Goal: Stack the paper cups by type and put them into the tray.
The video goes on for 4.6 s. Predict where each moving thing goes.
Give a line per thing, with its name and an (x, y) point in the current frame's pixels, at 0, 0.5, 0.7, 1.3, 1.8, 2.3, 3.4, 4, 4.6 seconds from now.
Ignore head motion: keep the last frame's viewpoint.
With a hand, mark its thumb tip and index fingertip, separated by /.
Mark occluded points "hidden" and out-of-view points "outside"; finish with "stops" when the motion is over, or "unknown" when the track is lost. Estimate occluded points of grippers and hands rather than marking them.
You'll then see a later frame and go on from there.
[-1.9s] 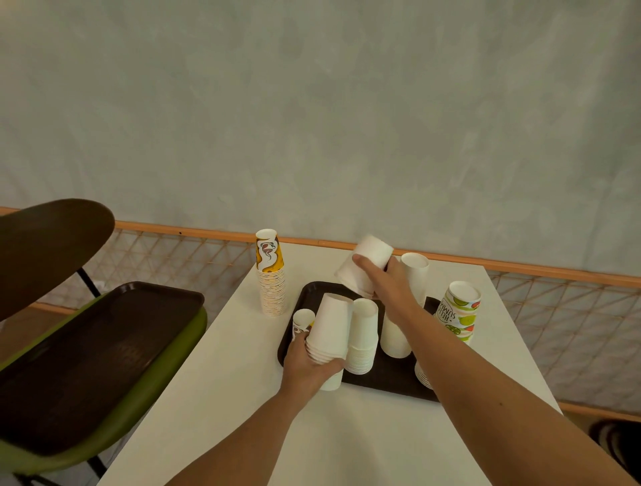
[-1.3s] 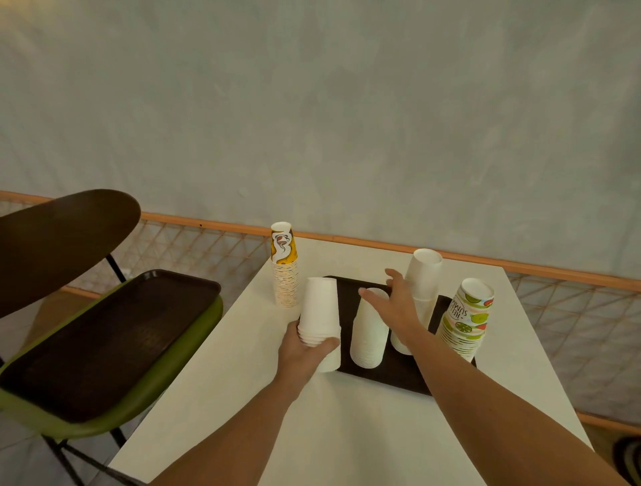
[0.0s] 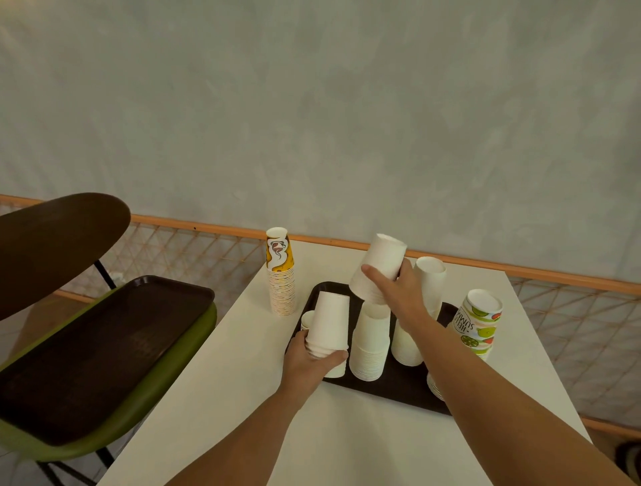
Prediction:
stack of white paper cups: (329, 327) (330, 319) (336, 311) (338, 304) (329, 316) (327, 306) (340, 303) (326, 284) (362, 248)
left hand: (348, 355)/(321, 330) (350, 343)/(322, 323) (356, 333)/(328, 313) (358, 333)/(328, 305) (348, 337)/(317, 313) (343, 322)/(316, 304) (357, 324)/(328, 293) (334, 293)/(316, 284) (373, 258)/(352, 239)
right hand: (364, 266)/(386, 257) (357, 293)/(387, 264) (331, 295)/(363, 261) (326, 288)/(344, 281) (363, 240)/(389, 233) (357, 291)/(389, 267) (364, 226)/(390, 220) (362, 285)/(387, 257) (385, 246)/(376, 239)

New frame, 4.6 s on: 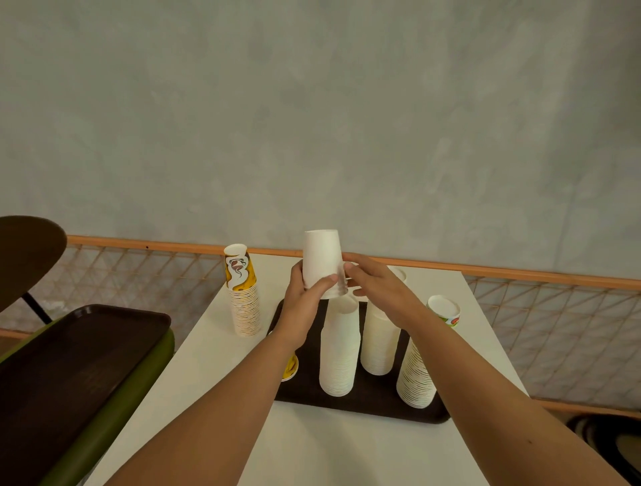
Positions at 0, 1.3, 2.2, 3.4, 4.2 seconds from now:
stack of white paper cups: (324, 263) (337, 310) stops
stack of yellow printed paper cups: (242, 290) (242, 290) (239, 281) (249, 291) (237, 319)
left hand: (334, 273)/(313, 255) (252, 274)/(233, 267) (246, 319)/(227, 296) (248, 331)/(240, 306) (242, 357)/(230, 328)
right hand: (346, 260)/(336, 253) (259, 253)/(267, 230) (224, 263)/(237, 238) (221, 264)/(251, 246) (222, 246)/(247, 233)

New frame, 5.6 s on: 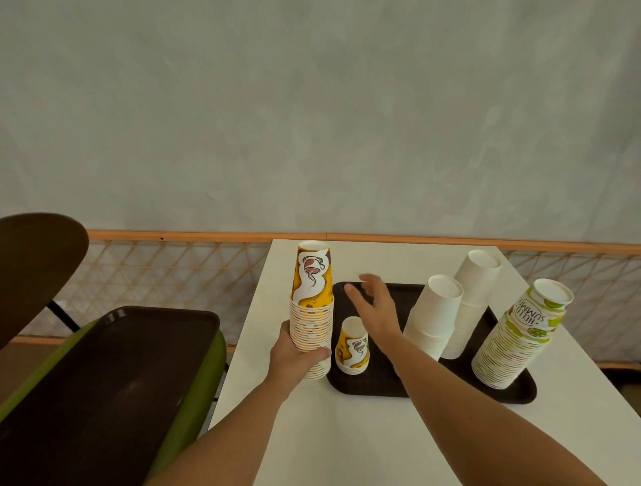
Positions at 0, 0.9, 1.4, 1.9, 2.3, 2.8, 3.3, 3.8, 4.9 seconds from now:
stack of yellow printed paper cups: (311, 309) (331, 308) (320, 322) (313, 323) (316, 321) (325, 318) (328, 315) (327, 333) (314, 337)
left hand: (331, 351)/(302, 321) (347, 356)/(318, 321) (337, 360)/(309, 330) (329, 361)/(300, 332) (330, 359)/(303, 330) (340, 354)/(314, 323) (345, 354)/(318, 322) (344, 360)/(318, 328) (331, 368)/(304, 338)
right hand: (347, 285)/(358, 273) (325, 265)/(335, 250) (355, 238)/(372, 223) (356, 286)/(376, 271) (346, 324)/(367, 297) (321, 285)/(333, 273) (322, 278)/(333, 270) (327, 259)/(339, 245) (360, 232)/(373, 225)

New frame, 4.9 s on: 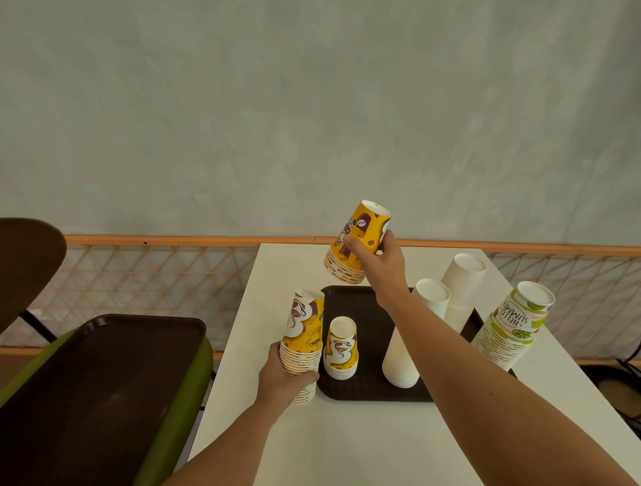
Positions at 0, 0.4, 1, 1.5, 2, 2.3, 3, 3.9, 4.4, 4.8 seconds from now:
stack of yellow printed paper cups: (302, 343) (300, 337) (306, 328) (302, 342) (296, 337) (298, 333) (306, 321) (303, 337) (294, 336) (293, 331)
left hand: (320, 374)/(292, 345) (319, 368)/(289, 339) (324, 356)/(295, 327) (321, 365)/(294, 332) (316, 366)/(286, 336) (319, 361)/(289, 331) (328, 345)/(296, 316) (328, 355)/(298, 333) (316, 351)/(288, 337) (313, 345)/(287, 331)
right hand: (348, 237)/(362, 230) (338, 313)/(355, 293) (297, 299)/(308, 285) (302, 270)/(312, 260) (341, 257)/(357, 244) (333, 313)/(350, 281) (292, 307)/(305, 283) (318, 256)/(329, 240) (338, 283)/(354, 265) (329, 305)/(350, 275)

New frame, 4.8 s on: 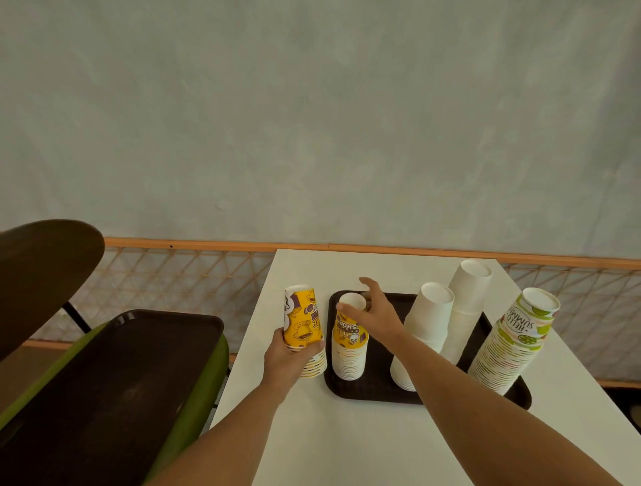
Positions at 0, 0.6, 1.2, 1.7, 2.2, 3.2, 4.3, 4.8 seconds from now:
stack of yellow printed paper cups: (303, 329) (311, 304) (321, 323) (300, 315) (302, 305) (330, 291) (312, 313) (328, 288)
left hand: (322, 342)/(298, 329) (330, 315)/(305, 301) (341, 334)/(312, 308) (317, 326)/(300, 322) (313, 313)/(300, 313) (353, 317)/(324, 296) (336, 332)/(307, 316) (354, 310)/(320, 288)
right hand: (338, 304)/(359, 278) (300, 292)/(318, 267) (320, 262)/(330, 254) (345, 273)/(361, 259) (340, 275)/(361, 254) (316, 277)/(333, 259) (345, 284)/(365, 255) (314, 282)/(327, 267)

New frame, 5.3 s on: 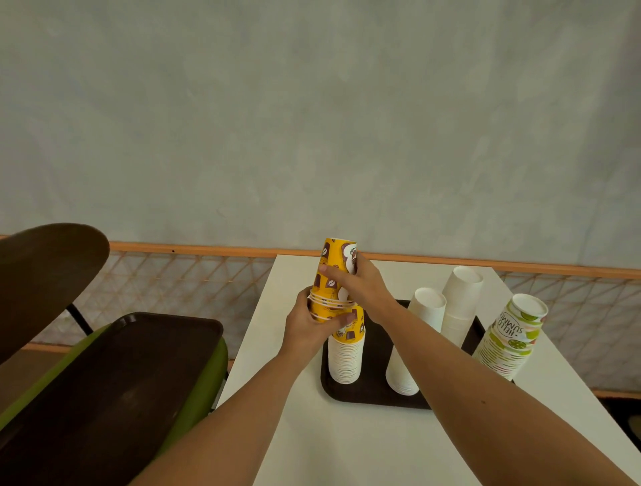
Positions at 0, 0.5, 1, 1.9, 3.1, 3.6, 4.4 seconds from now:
stack of yellow printed paper cups: (332, 296) (316, 302) (297, 297) (340, 254) (347, 327) (353, 304) (358, 284)
left hand: (351, 311)/(322, 286) (332, 321)/(313, 303) (310, 312)/(293, 302) (346, 266)/(338, 249) (325, 332)/(329, 338) (332, 306)/(338, 314) (335, 288)/(342, 297)
right hand: (321, 264)/(332, 257) (343, 235)/(359, 226) (337, 285)/(360, 260) (357, 247)/(353, 243) (372, 338)/(371, 347) (369, 311)/(362, 318) (374, 291)/(371, 299)

